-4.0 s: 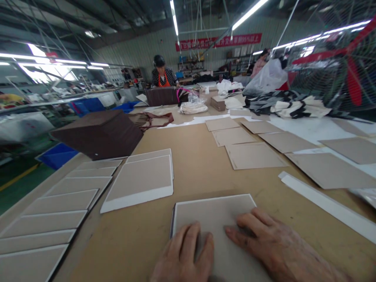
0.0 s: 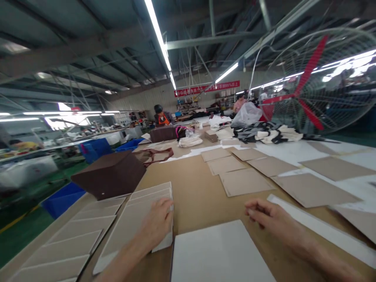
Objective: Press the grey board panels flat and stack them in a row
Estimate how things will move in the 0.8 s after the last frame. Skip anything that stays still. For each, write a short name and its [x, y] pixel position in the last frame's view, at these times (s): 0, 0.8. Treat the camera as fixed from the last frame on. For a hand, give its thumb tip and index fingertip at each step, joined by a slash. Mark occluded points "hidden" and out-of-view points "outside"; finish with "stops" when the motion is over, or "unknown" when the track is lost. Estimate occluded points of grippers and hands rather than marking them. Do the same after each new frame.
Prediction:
grey board panel with white border: [135, 229] [144, 221]
right hand: [248, 212]/[245, 214] [257, 178]/[259, 176]

